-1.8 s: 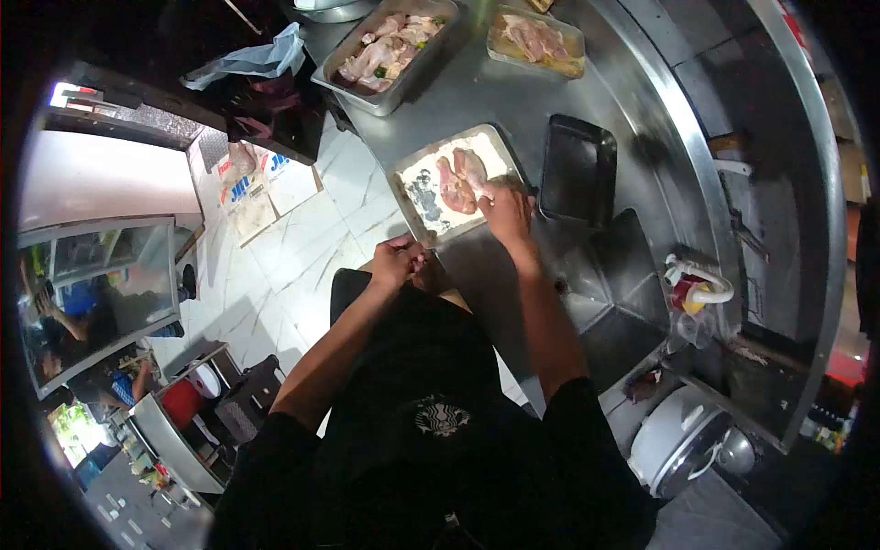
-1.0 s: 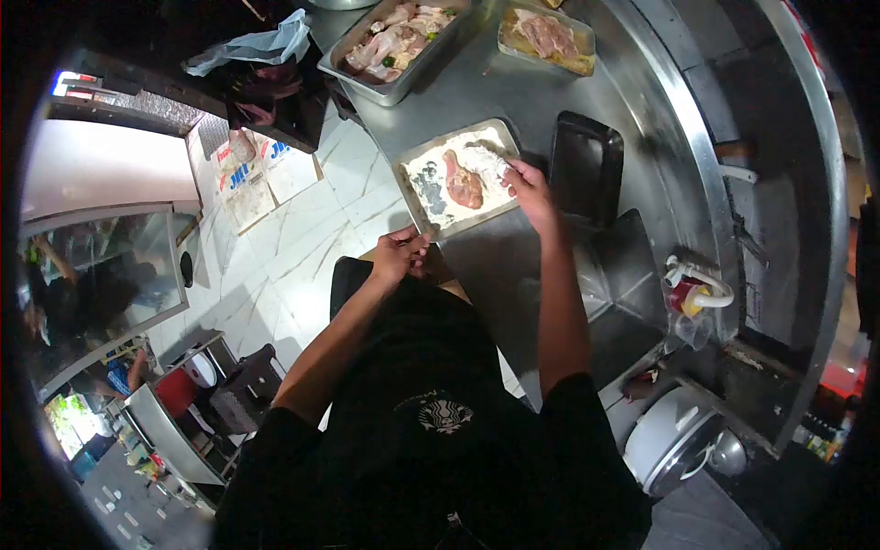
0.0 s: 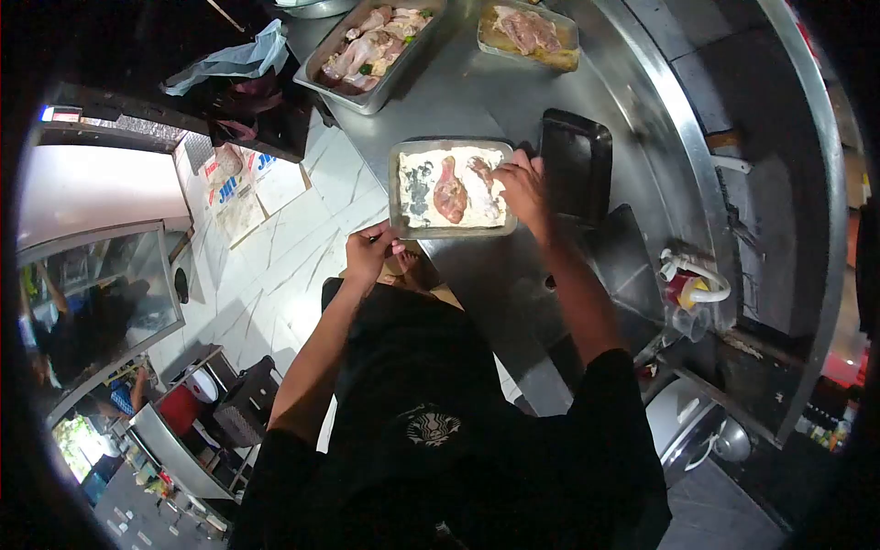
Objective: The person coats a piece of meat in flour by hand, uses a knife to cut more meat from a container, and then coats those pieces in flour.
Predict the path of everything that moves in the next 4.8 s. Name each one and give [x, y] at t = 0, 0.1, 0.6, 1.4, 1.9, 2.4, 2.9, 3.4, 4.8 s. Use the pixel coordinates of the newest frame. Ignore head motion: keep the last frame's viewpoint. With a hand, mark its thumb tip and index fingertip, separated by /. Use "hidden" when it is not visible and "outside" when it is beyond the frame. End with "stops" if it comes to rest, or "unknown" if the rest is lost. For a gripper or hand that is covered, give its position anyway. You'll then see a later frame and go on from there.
right hand: [501, 188]/[493, 174] [509, 180]/[501, 169] [502, 205]/[500, 177] [487, 217]/[495, 186] [479, 212]/[482, 181] [477, 213]/[487, 177] [468, 187]/[479, 163] [491, 176]/[490, 159] [473, 216]/[471, 188]

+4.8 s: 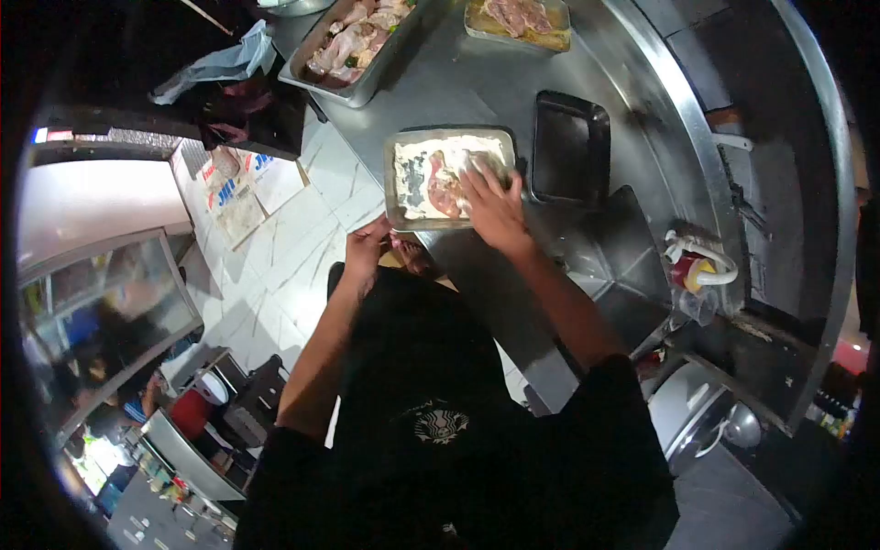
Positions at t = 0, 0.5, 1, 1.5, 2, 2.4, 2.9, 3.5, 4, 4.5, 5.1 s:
flour-coated chicken piece: [481, 166] [477, 165] [464, 154] [467, 171] [470, 169] [468, 167] [467, 168] [483, 177] [486, 180] stops
right hand: [469, 204]/[464, 175] [482, 177]/[486, 151] [465, 171]/[453, 154] [483, 196]/[471, 188] [480, 186]/[475, 155] [472, 172]/[478, 140] [473, 188]/[475, 155] [507, 179]/[489, 163] [501, 176]/[487, 164] [506, 184]/[498, 168] [492, 171]/[482, 155]

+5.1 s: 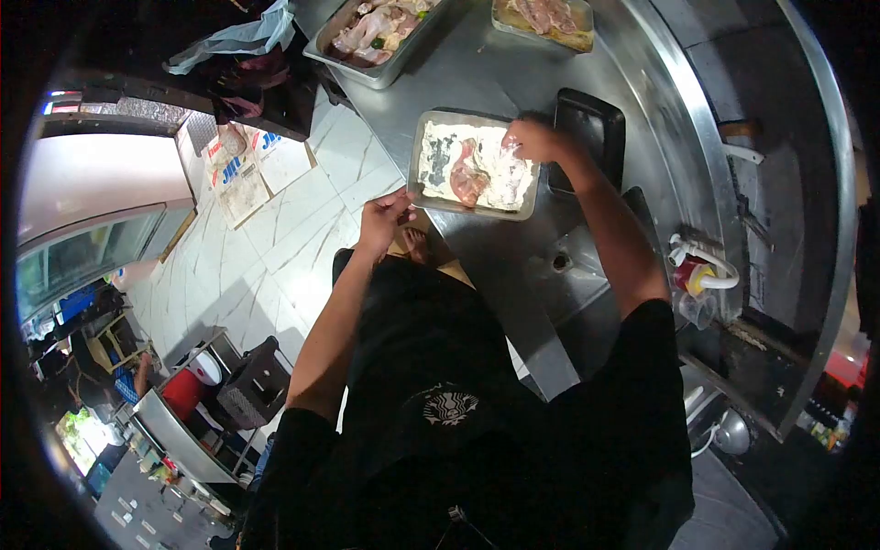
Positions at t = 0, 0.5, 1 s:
right hand: [512, 161]/[503, 145] [522, 138]/[514, 127] [504, 184]/[507, 157]

